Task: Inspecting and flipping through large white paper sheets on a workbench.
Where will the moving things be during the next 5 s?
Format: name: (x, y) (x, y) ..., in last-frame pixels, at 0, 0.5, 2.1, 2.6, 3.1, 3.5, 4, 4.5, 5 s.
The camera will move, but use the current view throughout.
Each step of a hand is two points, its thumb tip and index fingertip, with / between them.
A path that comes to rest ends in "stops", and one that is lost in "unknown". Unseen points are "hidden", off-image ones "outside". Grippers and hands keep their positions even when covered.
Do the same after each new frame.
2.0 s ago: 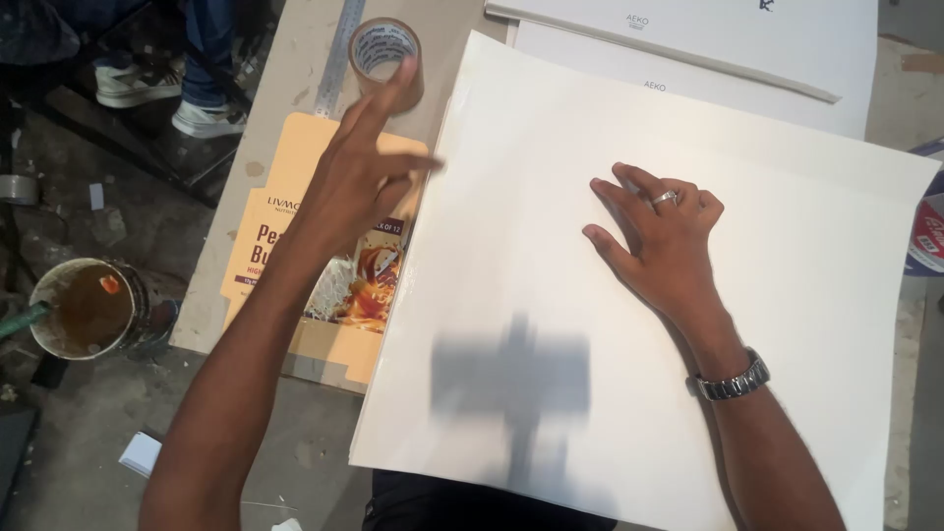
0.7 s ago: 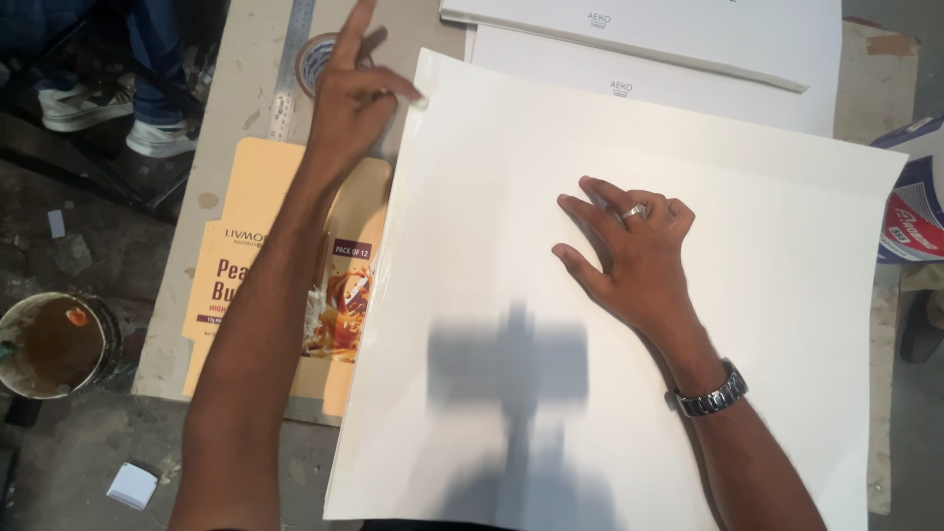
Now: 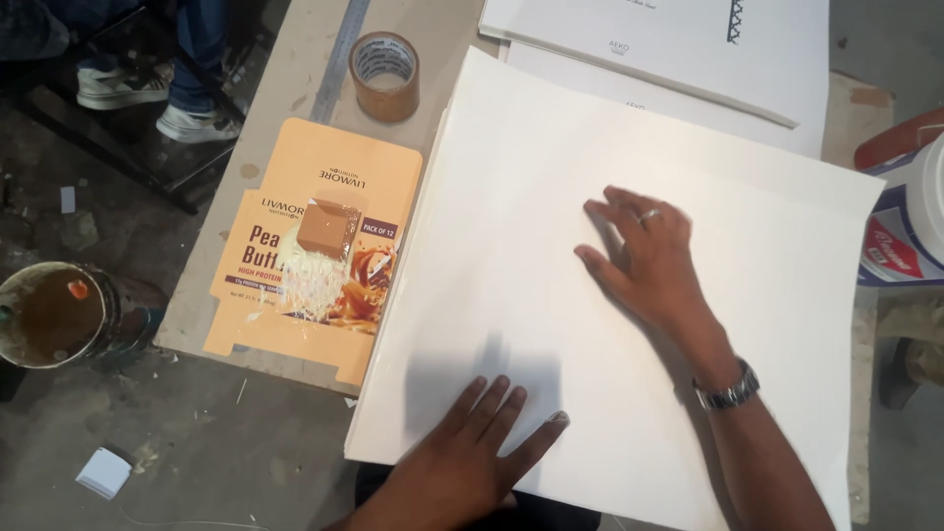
large white paper sheet: (619, 302) (612, 300) outside outside (668, 47) stops
large white paper sheet: hidden hidden (613, 307) (613, 307) (613, 307) (630, 317) (626, 310) (619, 306) (618, 319)
left hand: (515, 501)/(552, 422) (526, 469)/(559, 422) unknown
right hand: (580, 262)/(591, 212) (594, 492)/(583, 383) (608, 37)/(619, 45) (609, 50)/(621, 58) (548, 163)/(548, 140) (520, 265)/(528, 221) (514, 259)/(523, 213) stops

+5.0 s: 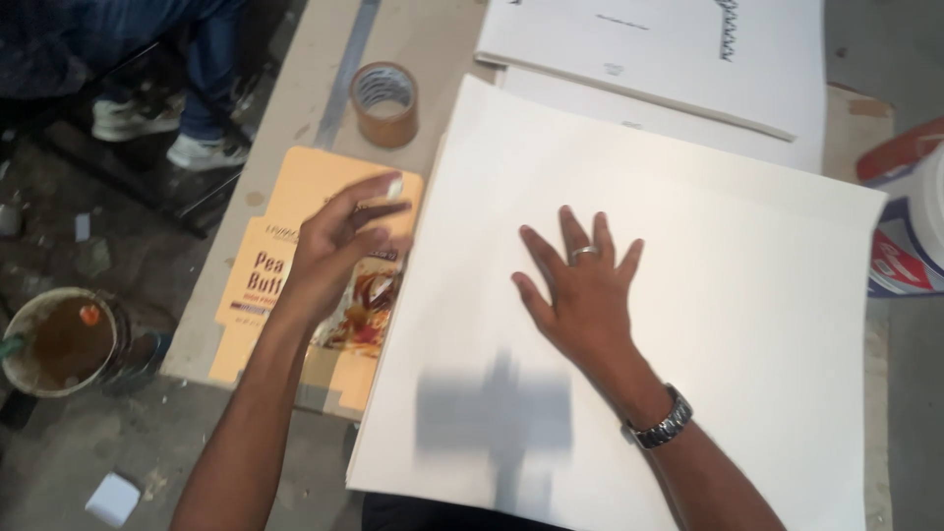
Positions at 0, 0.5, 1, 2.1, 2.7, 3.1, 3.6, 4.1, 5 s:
large white paper sheet: (627, 332) (629, 346) (624, 352) (639, 351) (641, 344) (639, 337) (644, 323) (645, 327) (635, 321)
left hand: (384, 230)/(395, 185) (461, 116)/(465, 84) (457, 121)/(460, 100) (449, 103)/(469, 83) (422, 183)/(442, 176) (384, 332)/(410, 322) (356, 486)/(368, 496) (359, 488)/(370, 489) (335, 509)/(360, 490)
right hand: (517, 277)/(527, 231) (520, 284)/(529, 234) (522, 281)/(534, 232) (525, 279)/(538, 228) (523, 283)/(543, 226) (529, 284)/(547, 232) (533, 290)/(549, 239) (534, 289)/(553, 238) (526, 294)/(559, 235)

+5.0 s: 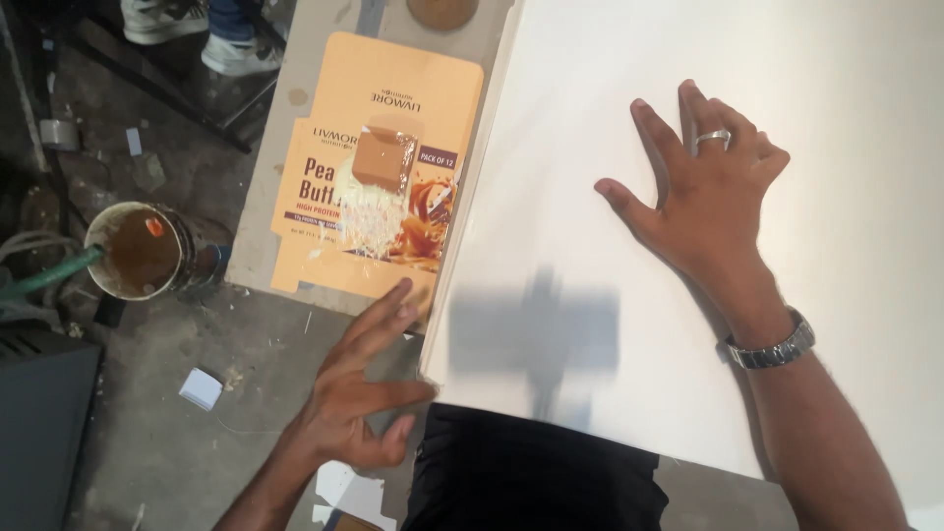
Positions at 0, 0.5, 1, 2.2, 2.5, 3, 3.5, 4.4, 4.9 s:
large white paper sheet: (708, 229) (733, 236) (731, 239) (732, 250) (730, 251) (721, 238) (718, 252) (695, 256) (710, 236)
left hand: (408, 407)/(432, 389) outside outside outside (462, 24)/(513, 11) (436, 324)/(431, 277) (414, 392)/(440, 396) (566, 424)/(630, 370) (435, 183)/(482, 146)
right hand: (602, 189)/(645, 116) (596, 196)/(631, 123) (594, 208)/(626, 129) (596, 198)/(626, 124) (594, 199)/(624, 126) (604, 196)/(636, 123) (618, 191)/(648, 123) (638, 453)/(641, 323) (662, 454)/(631, 349)

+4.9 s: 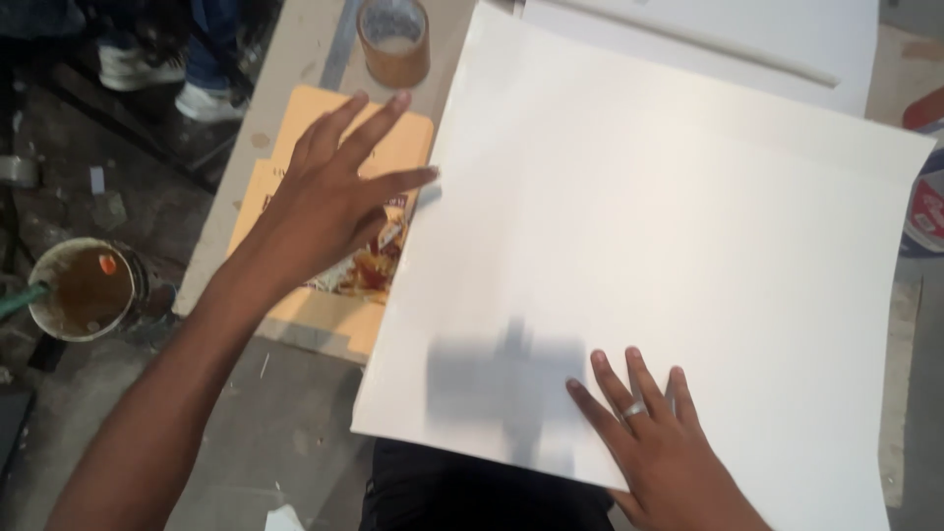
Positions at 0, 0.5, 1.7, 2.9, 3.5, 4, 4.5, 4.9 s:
large white paper sheet: (642, 273) (645, 279) (719, 153) outside outside outside stops
left hand: (385, 215)/(430, 183) (392, 191)/(428, 191) unknown
right hand: (604, 485)/(572, 380) (607, 480)/(573, 373) (717, 283)/(703, 243) outside outside outside (527, 188)/(538, 134) (522, 194)/(530, 143)

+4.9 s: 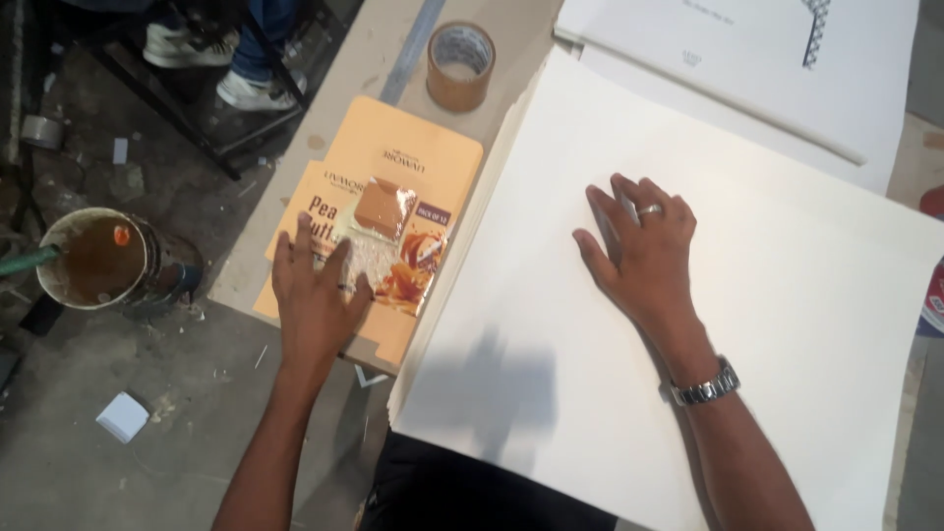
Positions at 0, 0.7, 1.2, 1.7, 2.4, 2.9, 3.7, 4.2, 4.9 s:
large white paper sheet: (664, 317) (666, 323) (663, 323) (659, 341) (663, 346) (655, 349) (669, 337) (673, 321) (666, 327)
left hand: (361, 281)/(345, 245) (352, 281)/(342, 260) (391, 237)/(421, 209) (537, 80)/(551, 62) (524, 80)/(537, 76) (526, 71)/(545, 59) (464, 243)/(484, 236) (389, 416)/(411, 430) (381, 444)/(402, 446)
right hand: (580, 239)/(595, 193) (582, 237)/(596, 197) (586, 238)/(603, 196) (582, 243)/(598, 199) (586, 245)/(603, 197) (585, 246)/(602, 200) (585, 246)/(605, 200) (587, 252)/(609, 206) (590, 252)/(611, 208)

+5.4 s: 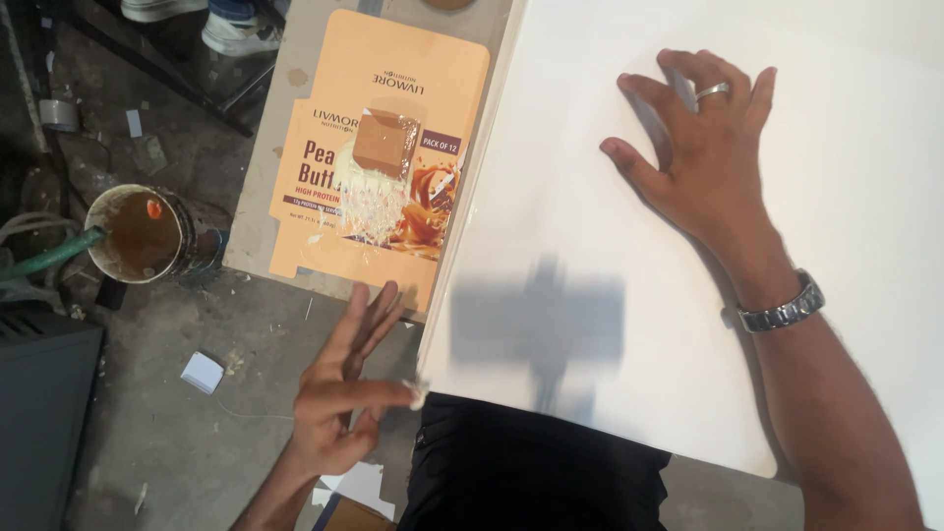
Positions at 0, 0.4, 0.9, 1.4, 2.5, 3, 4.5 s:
large white paper sheet: (708, 229) (720, 220) (739, 219) (736, 204) (711, 218) (717, 249) (741, 217)
left hand: (379, 402)/(418, 393) (388, 390)/(419, 371) outside outside (455, 305)/(455, 300) (432, 385)/(439, 396) outside
right hand: (605, 149)/(627, 88) (607, 144)/(630, 80) (597, 146)/(619, 80) (590, 152)/(611, 91) (604, 159)/(628, 91) (617, 169)/(640, 104) (597, 159)/(619, 93)

